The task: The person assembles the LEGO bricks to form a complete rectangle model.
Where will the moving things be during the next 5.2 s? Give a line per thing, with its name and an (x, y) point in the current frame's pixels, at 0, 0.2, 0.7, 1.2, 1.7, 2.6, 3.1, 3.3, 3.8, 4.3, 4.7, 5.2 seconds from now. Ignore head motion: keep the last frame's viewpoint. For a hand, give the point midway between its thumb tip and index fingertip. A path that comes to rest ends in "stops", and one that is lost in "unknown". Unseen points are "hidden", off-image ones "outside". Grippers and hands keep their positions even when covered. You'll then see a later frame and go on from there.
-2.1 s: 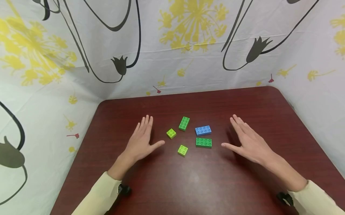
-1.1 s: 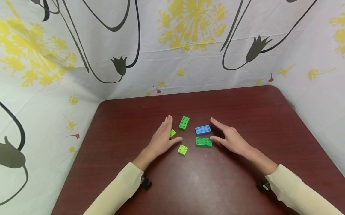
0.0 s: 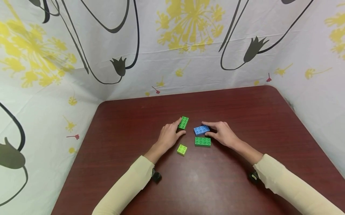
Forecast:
light green long LEGO brick: (184, 123) (184, 123) (184, 122) (184, 121) (184, 124) (183, 142) (182, 154) (182, 157) (183, 159) (183, 156) stops
blue long LEGO brick: (202, 130) (202, 129) (201, 130) (202, 128) (201, 128) (199, 140) (199, 152) (199, 155) (200, 158) (198, 155) stops
left hand: (187, 124) (187, 124) (186, 123) (184, 122) (183, 125) (182, 142) (182, 154) (182, 157) (183, 160) (182, 157) stops
right hand: (207, 128) (206, 128) (206, 128) (206, 126) (207, 127) (205, 140) (204, 152) (205, 155) (204, 157) (203, 154) stops

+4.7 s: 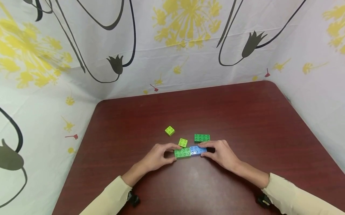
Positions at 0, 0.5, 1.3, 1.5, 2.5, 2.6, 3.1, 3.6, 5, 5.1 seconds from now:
left hand: (182, 154) (182, 154) (182, 152) (182, 152) (181, 151) (180, 151) (175, 144) (172, 136) (173, 130) (173, 130)
right hand: (202, 150) (202, 150) (202, 150) (202, 150) (203, 147) (205, 146) (209, 136) stops

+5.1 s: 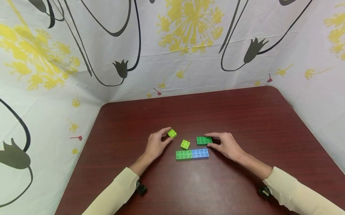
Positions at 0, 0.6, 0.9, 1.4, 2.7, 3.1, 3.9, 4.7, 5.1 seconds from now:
dark green long LEGO brick: (204, 140) (204, 140) (204, 139) (201, 141) (194, 149) (194, 151) stops
lime square LEGO brick: (172, 134) (172, 135) (173, 136) (174, 139) (179, 153) stops
left hand: (175, 133) (176, 134) (176, 136) (176, 140) (182, 153) stops
right hand: (209, 140) (209, 140) (209, 140) (206, 141) (199, 150) (198, 151) stops

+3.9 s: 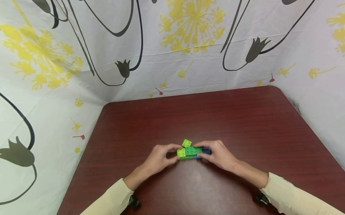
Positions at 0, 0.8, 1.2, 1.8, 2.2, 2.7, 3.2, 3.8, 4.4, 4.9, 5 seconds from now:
left hand: (184, 153) (185, 152) (185, 153) (185, 153) (185, 153) (190, 150) (194, 151) (194, 152) (194, 152) (191, 152) (189, 151)

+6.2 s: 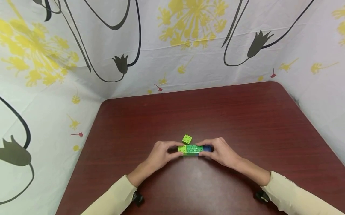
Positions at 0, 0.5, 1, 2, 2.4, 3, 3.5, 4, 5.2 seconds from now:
lime square LEGO brick: (187, 139) (187, 139) (187, 139) (187, 139) (187, 139) (187, 139) (187, 139) (186, 139) (198, 137)
right hand: (200, 150) (199, 150) (199, 150) (197, 148) (194, 138) (190, 137) (188, 140) (188, 140) (199, 137)

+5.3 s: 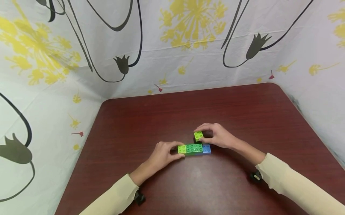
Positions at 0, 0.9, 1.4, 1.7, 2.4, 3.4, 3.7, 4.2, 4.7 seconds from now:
lime square LEGO brick: (198, 136) (207, 143) (207, 146) stops
right hand: (200, 137) (208, 144) (208, 148) (208, 148) (207, 149) (207, 149) (207, 148) stops

